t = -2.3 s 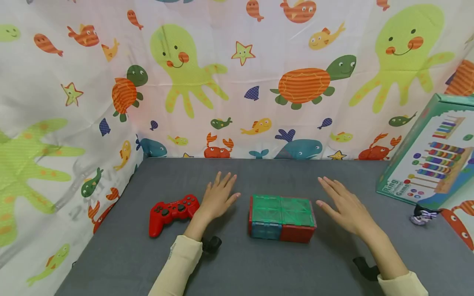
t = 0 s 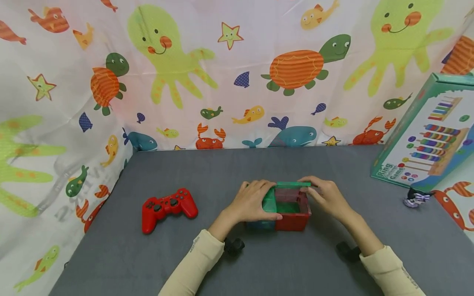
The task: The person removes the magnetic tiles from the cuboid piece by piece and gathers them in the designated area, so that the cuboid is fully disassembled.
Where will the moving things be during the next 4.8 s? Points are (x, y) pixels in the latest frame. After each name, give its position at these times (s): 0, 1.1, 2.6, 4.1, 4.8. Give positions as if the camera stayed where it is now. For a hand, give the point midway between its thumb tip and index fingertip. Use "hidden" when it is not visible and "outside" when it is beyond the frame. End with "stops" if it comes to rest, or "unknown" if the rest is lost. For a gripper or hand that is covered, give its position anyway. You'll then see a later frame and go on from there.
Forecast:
green square magnetic tile: (293, 185) (275, 155) (265, 157) stops
pink square magnetic tile: (306, 203) (306, 203) (306, 203) (308, 179) (292, 157)
left hand: (280, 199) (274, 201) (264, 201) stops
right hand: (301, 187) (288, 157) (288, 179) (319, 182) (304, 161)

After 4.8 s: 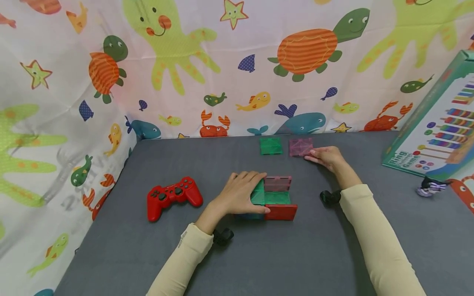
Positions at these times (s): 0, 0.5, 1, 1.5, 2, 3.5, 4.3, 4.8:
red square magnetic tile: (281, 212) (281, 212) (281, 212) (281, 212) (284, 215) (333, 147) stops
right hand: (312, 151) (312, 153) (304, 196) (291, 216) (292, 212) (347, 150) (325, 157) (281, 187)

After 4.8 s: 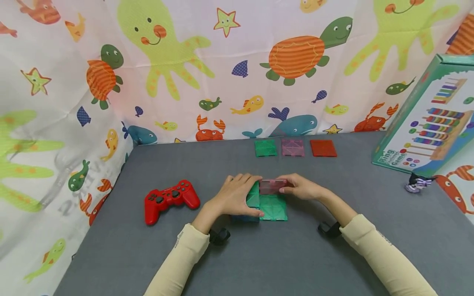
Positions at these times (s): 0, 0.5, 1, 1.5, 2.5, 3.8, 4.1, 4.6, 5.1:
pink square magnetic tile: (273, 187) (273, 191) (276, 175) (272, 166) (269, 169) stops
green square magnetic tile: (273, 207) (273, 207) (273, 207) (273, 207) (273, 207) (275, 212) (276, 206) (304, 171) (301, 169)
left hand: (264, 194) (265, 198) (264, 199) (266, 203) stops
right hand: (276, 187) (282, 194) (282, 177) (279, 170) (284, 173) (284, 208) (288, 200) (317, 174) (313, 172)

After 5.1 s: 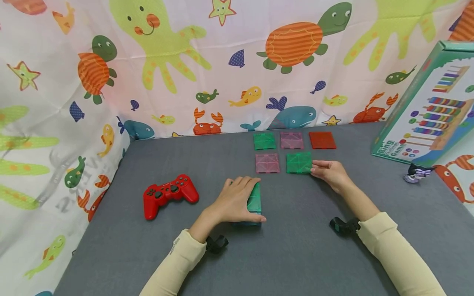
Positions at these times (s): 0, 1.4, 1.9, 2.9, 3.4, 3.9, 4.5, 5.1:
green square magnetic tile: (254, 198) (245, 197) (268, 175) (335, 163) (337, 166) stops
blue square magnetic tile: (248, 224) (248, 224) (248, 224) (248, 224) (248, 224) (248, 224) (250, 238) (251, 236)
left hand: (264, 197) (243, 195) (242, 195) (242, 195) (242, 195) (243, 200) (245, 208) (245, 203)
right hand: (312, 165) (253, 194) (281, 174) (345, 164) (351, 168) (335, 175) (255, 234) (265, 234)

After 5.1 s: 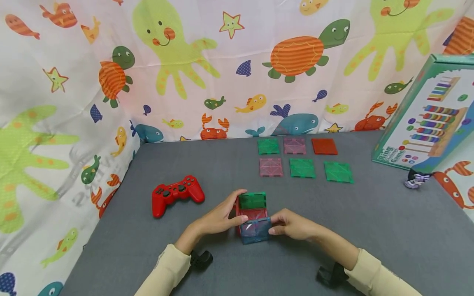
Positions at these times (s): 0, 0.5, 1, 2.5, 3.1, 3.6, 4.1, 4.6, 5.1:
blue square magnetic tile: (256, 230) (286, 189) (271, 187) (270, 194) stops
green square magnetic tile: (253, 201) (253, 201) (253, 210) (261, 220) (280, 198) (307, 189) (309, 195) stops
red square magnetic tile: (238, 210) (238, 210) (237, 223) (239, 238) (238, 237) (240, 235) (241, 234) (238, 237) (240, 231)
shiny pinkish-red square magnetic tile: (253, 215) (253, 215) (256, 234) (261, 241) (261, 241) (261, 241) (261, 241) (261, 241) (272, 230)
left hand: (249, 202) (249, 204) (252, 215) (252, 219) (250, 220) (250, 219) (250, 219) (247, 222) (241, 225)
right hand: (268, 232) (296, 193) (285, 188) (267, 215) (290, 198) (316, 190) (321, 195) (275, 235) (279, 230)

